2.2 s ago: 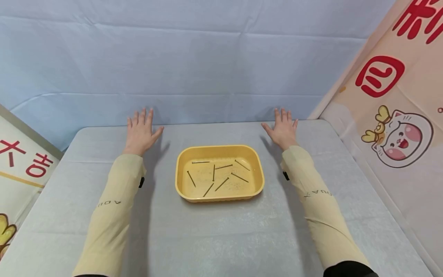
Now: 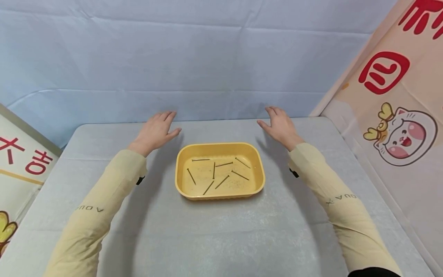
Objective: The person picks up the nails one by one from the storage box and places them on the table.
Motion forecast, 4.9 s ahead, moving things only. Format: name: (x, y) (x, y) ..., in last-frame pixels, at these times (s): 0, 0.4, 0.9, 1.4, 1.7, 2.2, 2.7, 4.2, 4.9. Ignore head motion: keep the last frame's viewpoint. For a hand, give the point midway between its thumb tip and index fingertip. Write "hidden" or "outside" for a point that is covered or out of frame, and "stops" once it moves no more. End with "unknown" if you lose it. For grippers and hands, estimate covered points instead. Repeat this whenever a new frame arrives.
left hand: (183, 121) (186, 121) (189, 123) (192, 126) (193, 128) (194, 131) unknown
right hand: (267, 115) (265, 116) (260, 118) (255, 122) (252, 125) unknown

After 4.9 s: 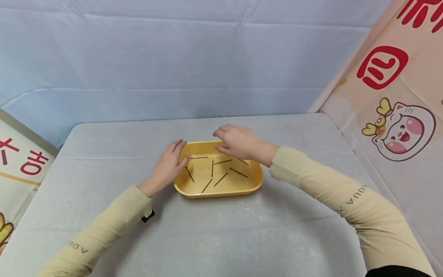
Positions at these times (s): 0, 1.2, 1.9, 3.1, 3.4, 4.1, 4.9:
right hand: (220, 142) (209, 144) (210, 156) (214, 164) (218, 163) (218, 165) (218, 167)

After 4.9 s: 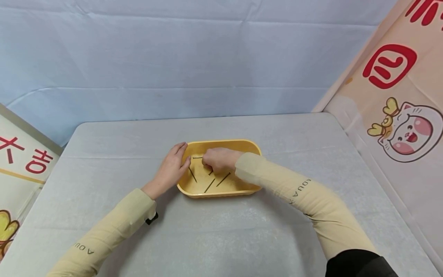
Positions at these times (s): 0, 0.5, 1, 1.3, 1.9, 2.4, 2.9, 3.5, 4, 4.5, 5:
dark metal nail: (212, 171) (211, 171) (210, 163) (211, 160) (213, 155) (215, 153) (218, 151) (225, 148) (233, 146) (245, 143) (256, 141)
right hand: (221, 167) (221, 167) (218, 162) (218, 159) (219, 155) (219, 152) (220, 150) (226, 147) (236, 144) (248, 141) (259, 139)

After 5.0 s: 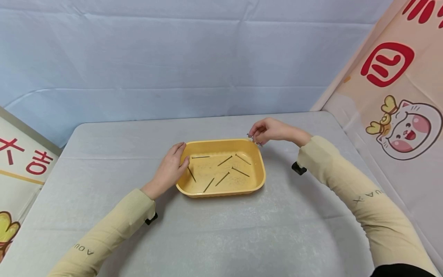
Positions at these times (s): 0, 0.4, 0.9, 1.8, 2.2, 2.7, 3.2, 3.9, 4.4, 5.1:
dark metal nail: (255, 141) (262, 138) (270, 137) (283, 139) (286, 141) (287, 143) (286, 146) (286, 148) stops
right hand: (258, 138) (265, 136) (274, 136) (285, 138) (288, 139) (290, 140) (289, 144) (289, 146) (289, 147) (289, 138)

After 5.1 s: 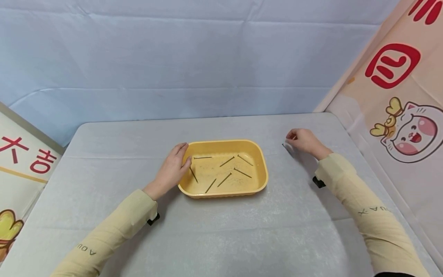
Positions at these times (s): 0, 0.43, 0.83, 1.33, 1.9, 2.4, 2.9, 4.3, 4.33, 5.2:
right hand: (292, 139) (293, 135) (292, 133) (289, 131) (284, 130) (279, 128) (275, 126) (255, 125) (255, 125) (242, 131)

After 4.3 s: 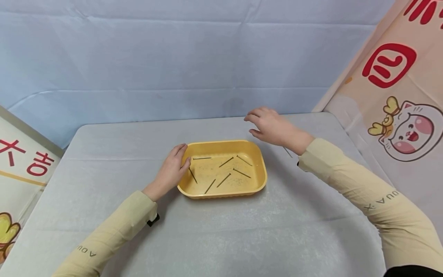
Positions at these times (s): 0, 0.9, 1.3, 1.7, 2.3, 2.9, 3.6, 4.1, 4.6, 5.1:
right hand: (253, 126) (241, 132) (236, 134) (232, 139) (228, 146) (226, 152) (225, 157) (224, 160) (228, 162) (230, 157)

